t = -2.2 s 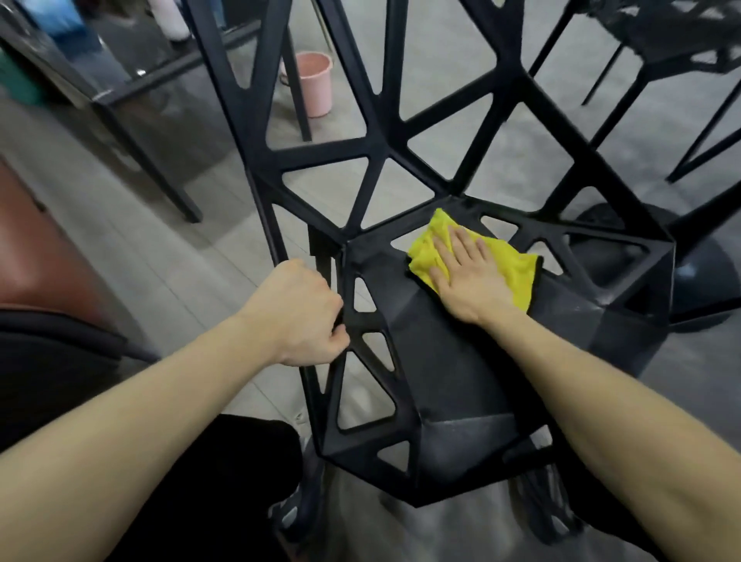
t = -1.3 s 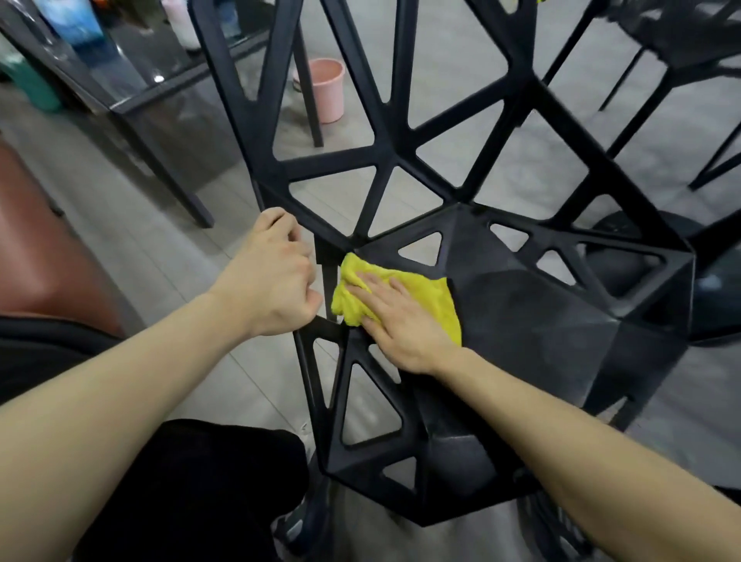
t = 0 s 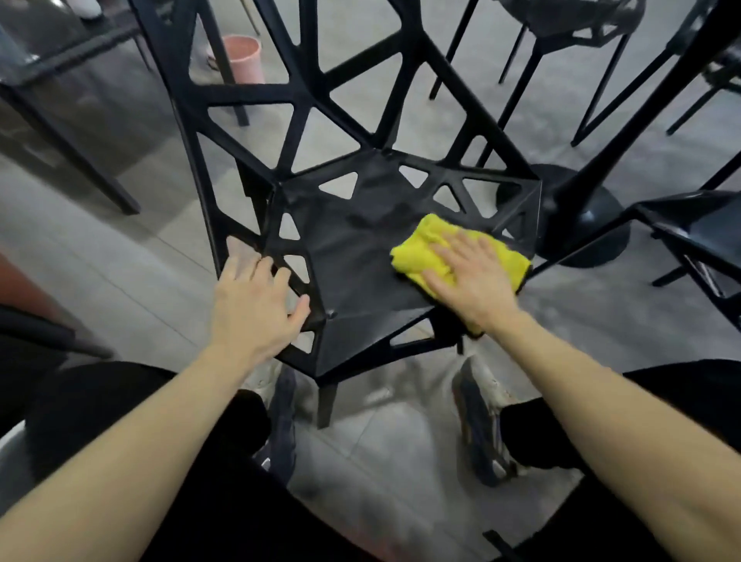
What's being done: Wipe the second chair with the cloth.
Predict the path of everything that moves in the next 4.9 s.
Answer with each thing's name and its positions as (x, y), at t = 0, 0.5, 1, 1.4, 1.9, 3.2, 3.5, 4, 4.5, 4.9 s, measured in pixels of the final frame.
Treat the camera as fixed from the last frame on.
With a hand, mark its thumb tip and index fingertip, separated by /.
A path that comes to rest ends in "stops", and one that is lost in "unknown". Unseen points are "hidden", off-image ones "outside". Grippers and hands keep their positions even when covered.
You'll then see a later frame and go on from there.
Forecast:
yellow cleaning cloth: (459, 262) (402, 297) (410, 288) (445, 264) (451, 226) (442, 216) (396, 244) (362, 304) (378, 275) (314, 238)
black lattice chair: (353, 203) (358, 198) (363, 192) (356, 192) (353, 222) (353, 222) (353, 222) (352, 219) (347, 206) (351, 205)
left hand: (299, 291)/(274, 286) (306, 286)/(286, 262) (324, 250)/(307, 246) (377, 241)/(371, 217) (395, 296)/(390, 264) (357, 260)/(346, 225) (358, 265)/(339, 232) (237, 243)/(235, 244) (240, 233)/(252, 242) (242, 226)/(251, 242)
right hand: (425, 273)/(435, 249) (379, 316)/(386, 279) (383, 303)/(391, 268) (415, 283)/(414, 256) (416, 238)/(423, 207) (422, 236)/(420, 207) (372, 267)/(365, 238) (330, 336)/(312, 302) (356, 307)/(334, 275) (284, 263)/(279, 233)

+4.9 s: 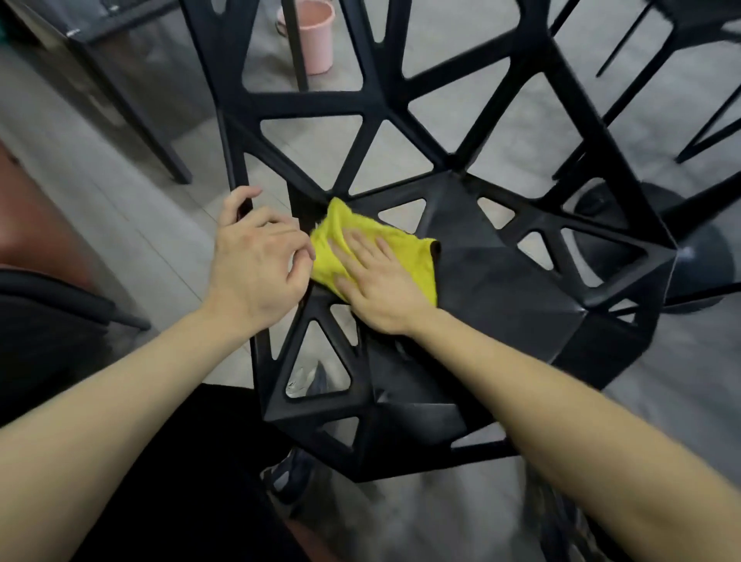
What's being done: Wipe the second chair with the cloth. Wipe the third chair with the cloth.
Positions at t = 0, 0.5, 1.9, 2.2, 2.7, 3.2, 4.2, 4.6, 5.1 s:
yellow cleaning cloth: (373, 257) (392, 352) (510, 306) (508, 318) (635, 347) (715, 365) outside outside outside
black lattice chair: (428, 234) (425, 235) (425, 186) (408, 158) (454, 132) (482, 117) (484, 89) stops
left hand: (298, 244)/(305, 260) (295, 244)/(300, 261) (380, 294)/(337, 268) (390, 346)/(356, 267) (568, 326)/(495, 264) (662, 249)/(578, 216) outside outside outside
right hand: (336, 283)/(335, 246) (355, 362)/(342, 309) (482, 312)/(479, 280) (477, 316)/(481, 288) (657, 318)/(655, 294) outside outside outside outside

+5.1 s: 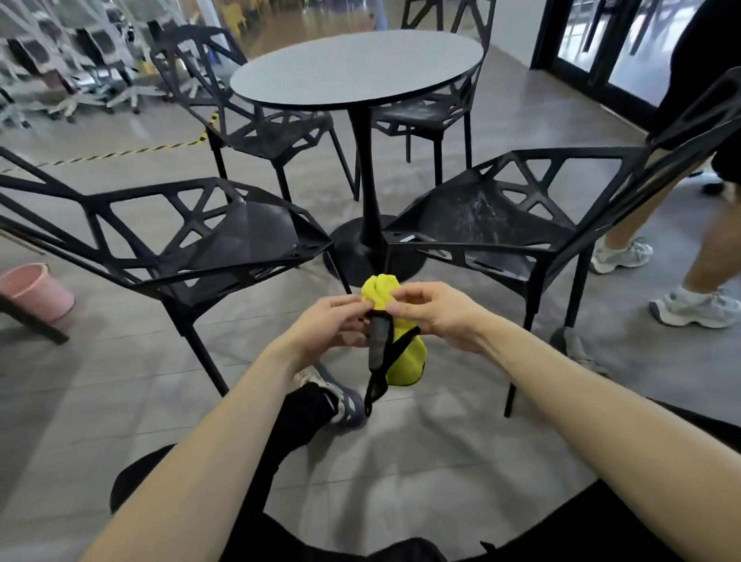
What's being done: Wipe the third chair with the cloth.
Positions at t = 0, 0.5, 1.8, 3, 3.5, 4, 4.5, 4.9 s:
yellow cleaning cloth: (390, 333) (378, 311) (381, 317) (386, 335) (400, 331) (426, 359) (379, 446) (405, 402)
black lattice chair: (527, 226) (527, 226) (527, 226) (570, 241) (580, 275) (574, 295) (508, 288) (510, 285)
left hand: (373, 308)/(381, 312) (297, 305)/(298, 296) (295, 299)/(291, 304) (378, 306)/(385, 308) (424, 274)/(420, 282) (441, 316)/(432, 326) (414, 352)/(395, 381) (413, 343)/(398, 363)
right hand: (383, 309)/(384, 306) (451, 278)/(452, 280) (457, 279)/(464, 282) (474, 293)/(506, 298) (474, 344)/(506, 350) (535, 397)/(561, 399) (485, 405)/(504, 393) (499, 405)/(513, 407)

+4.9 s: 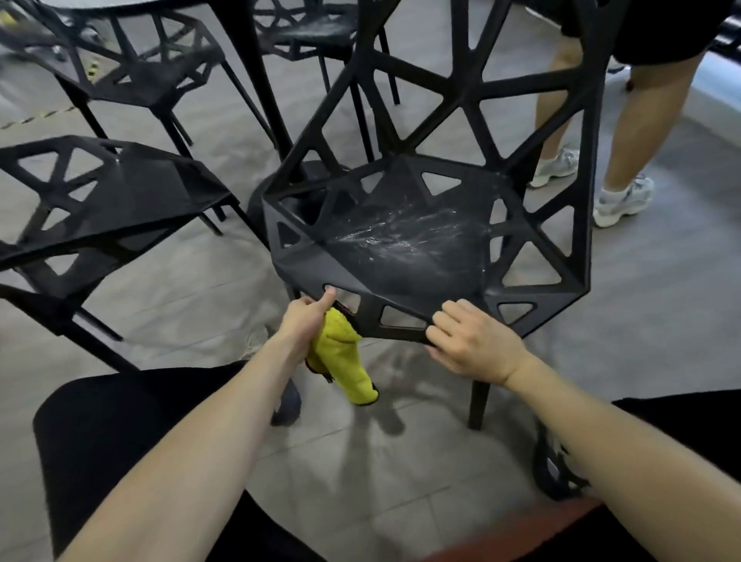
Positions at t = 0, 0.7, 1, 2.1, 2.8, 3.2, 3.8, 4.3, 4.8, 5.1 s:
yellow cleaning cloth: (340, 353) (264, 433) (328, 380) (415, 305) (392, 317) (331, 359) (323, 352) (312, 349) (334, 327) (322, 255)
black lattice chair: (431, 206) (358, 246) (353, 241) (350, 226) (342, 242) (342, 244) (342, 245) (337, 239) stops
left hand: (336, 290)/(329, 315) (313, 328)/(303, 354) (311, 387)/(331, 329) (262, 309)/(255, 297) (257, 344)/(260, 338) (196, 279)/(212, 288) (193, 281)/(215, 295) stops
right hand: (430, 336)/(444, 336) (332, 397)/(332, 347) (346, 379)/(357, 362) (380, 303)/(404, 268) (347, 330)/(362, 285) (272, 389)/(304, 323) (278, 361)/(288, 314) (273, 362)/(275, 316) (299, 328)/(299, 291) (292, 264)/(297, 235)

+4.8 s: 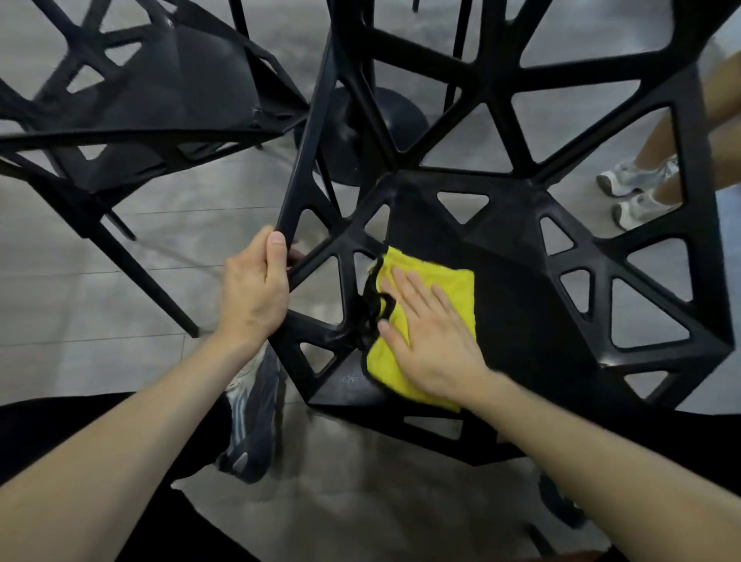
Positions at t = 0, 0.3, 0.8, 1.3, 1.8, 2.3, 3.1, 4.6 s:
yellow cleaning cloth: (423, 327) (415, 229) (360, 282) (364, 266) (316, 175) (376, 32) (356, 40) (370, 220)
black lattice chair: (469, 226) (469, 228) (462, 230) (464, 229) (464, 229) (474, 210) (474, 208) (459, 224)
left hand: (271, 231)/(290, 249) (269, 229)/(289, 248) (269, 228)/(289, 250) (260, 226)/(278, 257) (260, 234)/(281, 260) (269, 227)/(308, 255) (267, 223)/(308, 253) (259, 234)/(302, 259)
right hand: (382, 317)/(387, 270) (379, 231)/(389, 196) (333, 264)/(344, 229) (358, 222)/(358, 229) (328, 201)/(300, 154) (376, 8)/outside (364, 51)/(352, 10) (363, 241)/(346, 209)

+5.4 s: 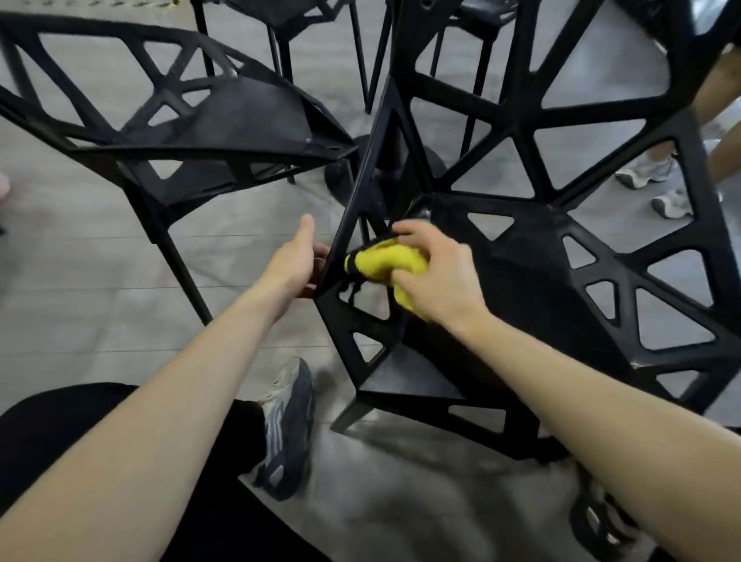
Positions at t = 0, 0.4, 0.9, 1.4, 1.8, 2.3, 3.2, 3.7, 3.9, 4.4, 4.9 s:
yellow cleaning cloth: (391, 269) (376, 273) (419, 253) (358, 301) (392, 344) (403, 366) (474, 359) (391, 345) (450, 348) (436, 282) (435, 284)
black lattice chair: (496, 243) (496, 247) (495, 247) (493, 251) (494, 257) (499, 263) (523, 242) (491, 241) (492, 241) (480, 233) (481, 240)
left hand: (307, 217)/(342, 265) (299, 281)/(318, 288) (303, 259)/(322, 275) (294, 259)/(318, 283) (294, 257)/(323, 284) (298, 268)/(326, 281) (345, 270)/(361, 284) (298, 294)/(312, 295) (284, 282)/(273, 258) (370, 240)/(347, 239) (378, 224)/(352, 238)
right hand: (405, 271)/(395, 225) (401, 277)/(368, 247) (414, 275)/(407, 251) (375, 322)/(348, 297) (400, 382)/(361, 349) (373, 396)/(356, 357) (453, 399)/(435, 361) (357, 383)/(358, 327) (445, 367)/(430, 327) (426, 296)/(419, 264) (416, 295)/(415, 257)

